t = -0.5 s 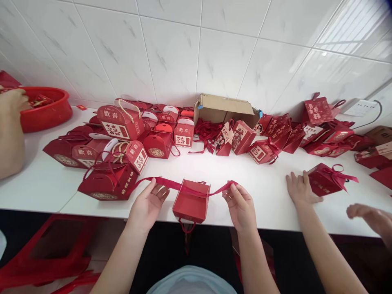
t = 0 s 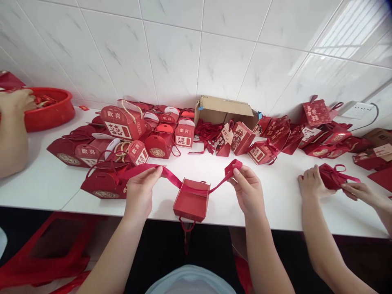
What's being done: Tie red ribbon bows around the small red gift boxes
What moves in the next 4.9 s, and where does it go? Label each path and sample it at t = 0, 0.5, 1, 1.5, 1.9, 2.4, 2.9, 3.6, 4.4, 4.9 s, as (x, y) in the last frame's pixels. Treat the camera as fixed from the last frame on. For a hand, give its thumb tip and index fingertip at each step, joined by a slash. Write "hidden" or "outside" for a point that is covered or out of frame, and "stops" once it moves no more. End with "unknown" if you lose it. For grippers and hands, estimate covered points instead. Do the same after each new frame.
red satin ribbon: (194, 190) (194, 190) (193, 189) (193, 191) (194, 191) (194, 191) (194, 190) (195, 169) (196, 192) (196, 192)
left hand: (161, 168)/(156, 168) (150, 168)/(148, 167) (143, 173)/(143, 177) (147, 163)/(145, 168) (165, 155)/(162, 158) (179, 159)/(176, 159) (191, 159)/(193, 171) (190, 161)/(195, 156) (141, 190)/(145, 188) (184, 195)/(184, 189)
right hand: (236, 170)/(233, 169) (244, 181)/(245, 179) (251, 176)/(255, 169) (256, 165)/(253, 168) (242, 160)/(239, 159) (243, 157)/(240, 157) (227, 156)/(224, 149) (212, 172)/(194, 174) (249, 199)/(247, 198) (218, 189)/(214, 182)

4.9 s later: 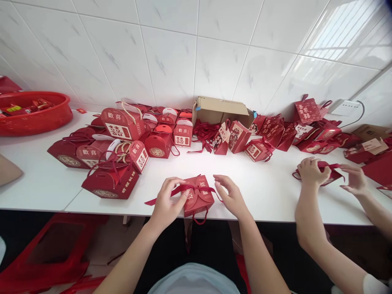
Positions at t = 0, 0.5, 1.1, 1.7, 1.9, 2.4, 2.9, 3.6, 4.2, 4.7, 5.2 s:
red satin ribbon: (196, 189) (197, 190) (197, 190) (206, 184) (206, 185) (201, 187) (198, 183) (200, 182) (197, 184) (197, 185) (200, 190)
left hand: (185, 191)/(185, 185) (190, 191)/(182, 189) (189, 192)/(176, 192) (201, 181)/(200, 175) (203, 182)/(202, 176) (188, 178)/(183, 180) (196, 184)/(187, 197) (196, 183)/(196, 184) (192, 186)/(194, 187) (192, 184)/(194, 184) (194, 188)/(198, 188)
right hand: (217, 184)/(213, 178) (206, 190)/(214, 195) (216, 186)/(220, 196) (218, 189)/(214, 186) (209, 189)/(205, 176) (205, 187)/(200, 189) (200, 186)/(197, 186) (201, 184)/(198, 189) (200, 188)/(196, 183) (200, 189)/(195, 191) (206, 191)/(200, 186)

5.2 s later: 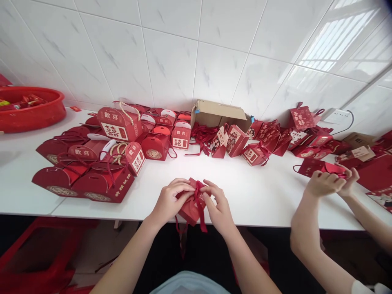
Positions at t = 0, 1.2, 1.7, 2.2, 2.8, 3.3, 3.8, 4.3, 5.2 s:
small red gift box with cord handle: (192, 203) (192, 207) (192, 206) (193, 206) (194, 207) (196, 205) (196, 205) (264, 150) (264, 150)
red satin ribbon: (198, 194) (192, 201) (192, 201) (194, 202) (198, 199) (199, 199) (199, 199) (265, 148) (265, 148)
left hand: (192, 192)/(196, 191) (187, 190)/(190, 193) (186, 192)/(187, 194) (191, 197)/(187, 206) (198, 191)/(192, 199) (200, 197)/(197, 198) (201, 196)/(195, 202) (190, 183)/(191, 185) (157, 187)/(139, 177)
right hand: (204, 195)/(198, 190) (204, 199)/(188, 194) (206, 200)/(190, 205) (204, 198)/(189, 205) (205, 192)/(201, 187) (209, 190)/(207, 187) (211, 188)/(209, 191) (220, 194)/(215, 178) (241, 196)/(249, 190)

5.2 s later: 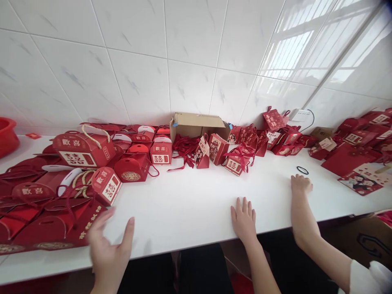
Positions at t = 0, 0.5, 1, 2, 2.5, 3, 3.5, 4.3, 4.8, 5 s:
red gift box with rounded flaps: (61, 227) (88, 234) (110, 240) (177, 223) (177, 222) (177, 224) (174, 225) (173, 226) (174, 226) (175, 223)
red satin ribbon: (177, 167) (177, 167) (174, 171) (191, 204) (208, 238) (195, 223) (189, 210) (174, 213) (171, 213) (169, 209)
right hand: (231, 207)/(238, 199) (227, 214)/(235, 203) (175, 173)/(173, 167) unknown

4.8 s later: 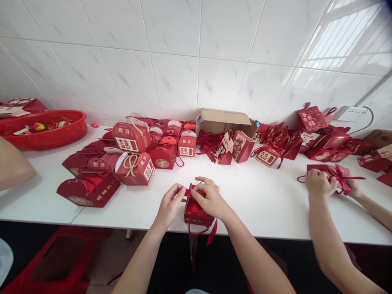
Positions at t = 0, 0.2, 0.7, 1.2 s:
left hand: (185, 188)/(186, 195) (172, 193)/(169, 199) (190, 190)/(186, 199) (185, 186)/(171, 193)
right hand: (192, 190)/(192, 197) (209, 185)/(207, 187) (213, 202)/(216, 204) (220, 188)/(225, 198)

